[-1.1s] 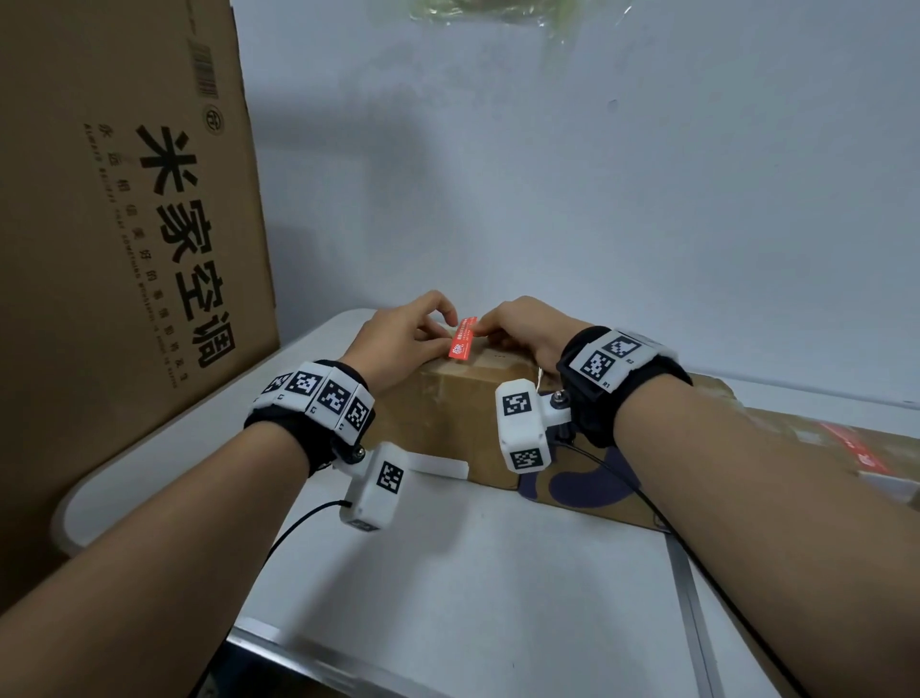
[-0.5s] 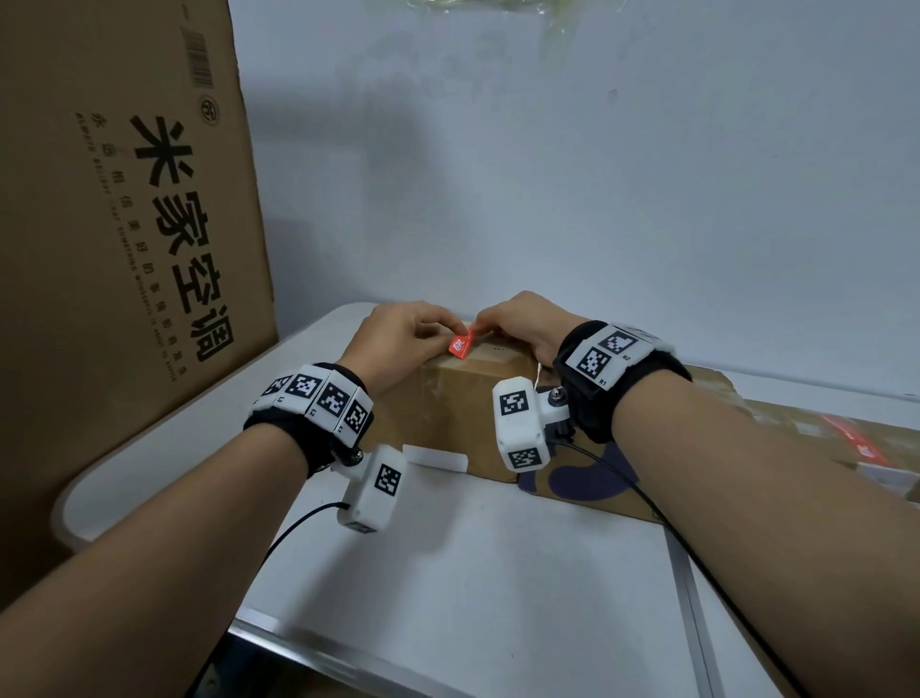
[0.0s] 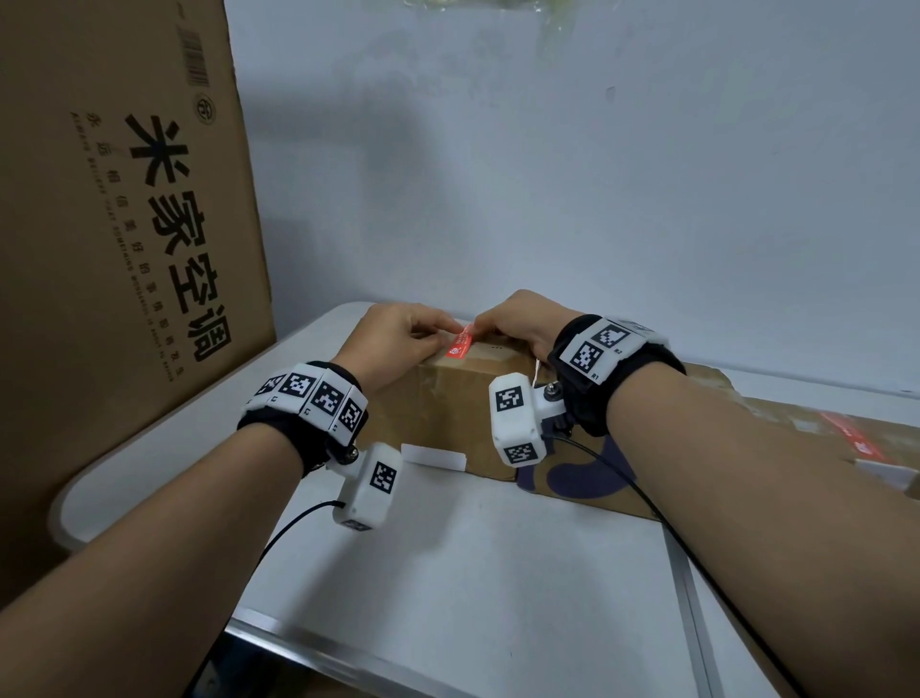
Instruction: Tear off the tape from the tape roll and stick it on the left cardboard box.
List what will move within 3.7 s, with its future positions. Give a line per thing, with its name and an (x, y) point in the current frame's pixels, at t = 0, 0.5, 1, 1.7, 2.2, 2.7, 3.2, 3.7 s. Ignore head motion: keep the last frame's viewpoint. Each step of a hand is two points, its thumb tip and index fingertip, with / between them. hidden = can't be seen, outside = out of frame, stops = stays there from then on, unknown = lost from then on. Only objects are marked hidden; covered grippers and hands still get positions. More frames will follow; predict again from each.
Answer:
left hand: (449, 338)/(465, 328) (444, 342)/(466, 338) (445, 342)/(465, 339) (448, 334)/(467, 335) (439, 327)/(454, 326) (432, 331)/(445, 330) (432, 335)/(443, 334) (425, 348)/(455, 346)
right hand: (466, 334)/(479, 334) (455, 337)/(480, 337) (455, 338)/(486, 336) (484, 325)/(481, 325) (481, 326)/(480, 329) (489, 339)/(459, 342) (486, 354)/(451, 355) (507, 358)/(466, 360)

